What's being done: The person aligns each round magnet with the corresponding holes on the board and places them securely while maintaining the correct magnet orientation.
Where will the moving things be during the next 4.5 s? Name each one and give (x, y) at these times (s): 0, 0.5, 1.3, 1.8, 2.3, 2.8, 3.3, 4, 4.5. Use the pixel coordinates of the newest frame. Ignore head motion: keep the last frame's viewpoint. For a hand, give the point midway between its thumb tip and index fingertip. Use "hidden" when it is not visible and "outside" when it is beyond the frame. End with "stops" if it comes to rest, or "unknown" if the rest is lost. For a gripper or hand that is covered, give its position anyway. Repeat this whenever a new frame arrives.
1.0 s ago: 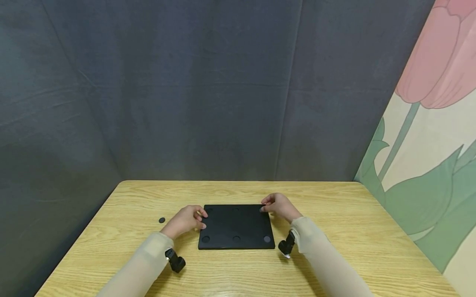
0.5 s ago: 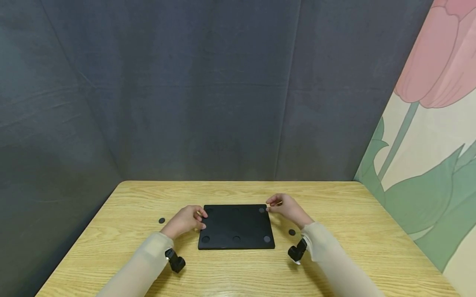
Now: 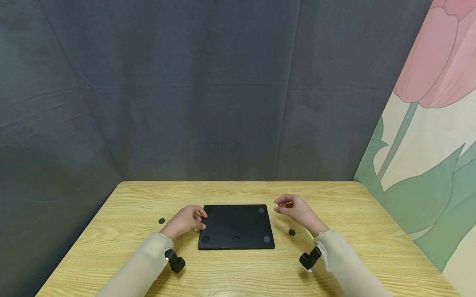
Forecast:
right hand: (280, 206) (284, 209) (288, 220) (292, 225) (294, 229) (295, 232) stops

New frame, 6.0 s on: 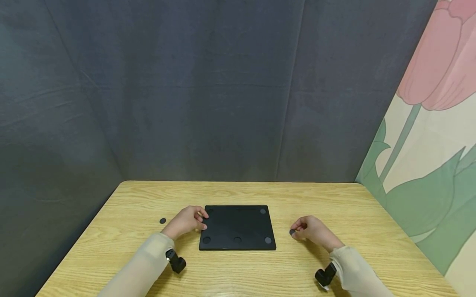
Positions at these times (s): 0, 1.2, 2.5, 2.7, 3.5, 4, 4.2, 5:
round dark gray magnet: (293, 232) (271, 221) (251, 233) (248, 234) (240, 237) (237, 241) stops
right hand: (298, 234) (276, 224) (255, 235) (253, 235) (244, 239) (242, 243) stops

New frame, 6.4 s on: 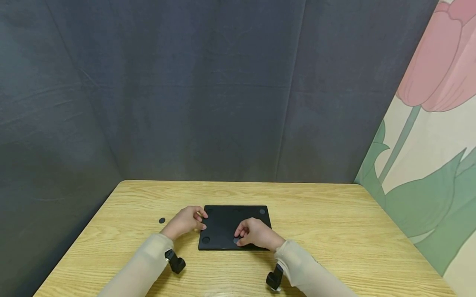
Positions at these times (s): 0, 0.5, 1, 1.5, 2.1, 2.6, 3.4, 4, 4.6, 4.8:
left hand: (212, 223) (212, 223) (212, 223) (212, 223) (212, 223) (212, 224) (212, 223) (212, 223) (208, 217) (198, 209)
right hand: (242, 242) (242, 242) (242, 242) (248, 229) (272, 215) (276, 222) (275, 226) stops

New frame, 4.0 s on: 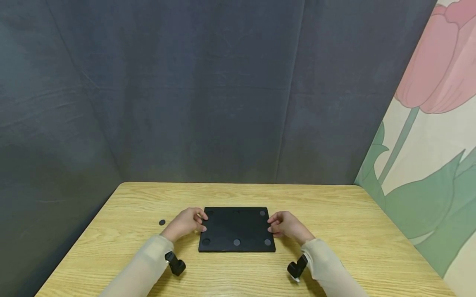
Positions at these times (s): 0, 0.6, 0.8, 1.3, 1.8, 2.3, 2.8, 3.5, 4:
left hand: (212, 225) (208, 218) (198, 210) (170, 212) (168, 218) (168, 222) stops

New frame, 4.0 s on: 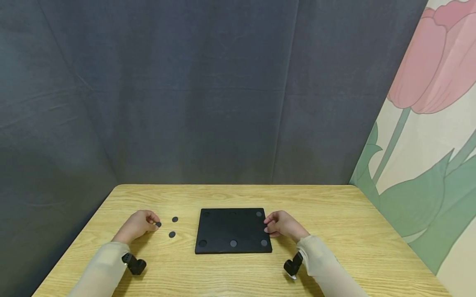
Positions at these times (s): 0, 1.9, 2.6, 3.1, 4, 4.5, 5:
round dark gray magnet: (158, 224) (174, 210) (208, 202) (224, 205) (233, 211) stops
left hand: (162, 226) (178, 214) (213, 204) (230, 208) (239, 212) stops

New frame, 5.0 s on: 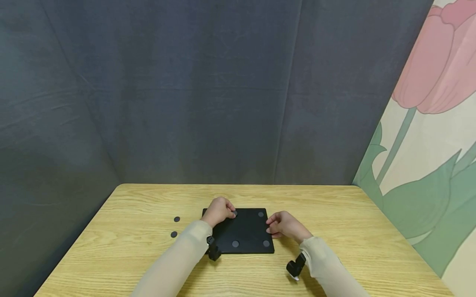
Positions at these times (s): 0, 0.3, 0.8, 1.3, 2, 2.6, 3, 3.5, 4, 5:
left hand: (241, 215) (241, 215) (241, 215) (241, 215) (241, 215) (241, 215) (241, 213) (229, 201) (204, 194) (180, 221)

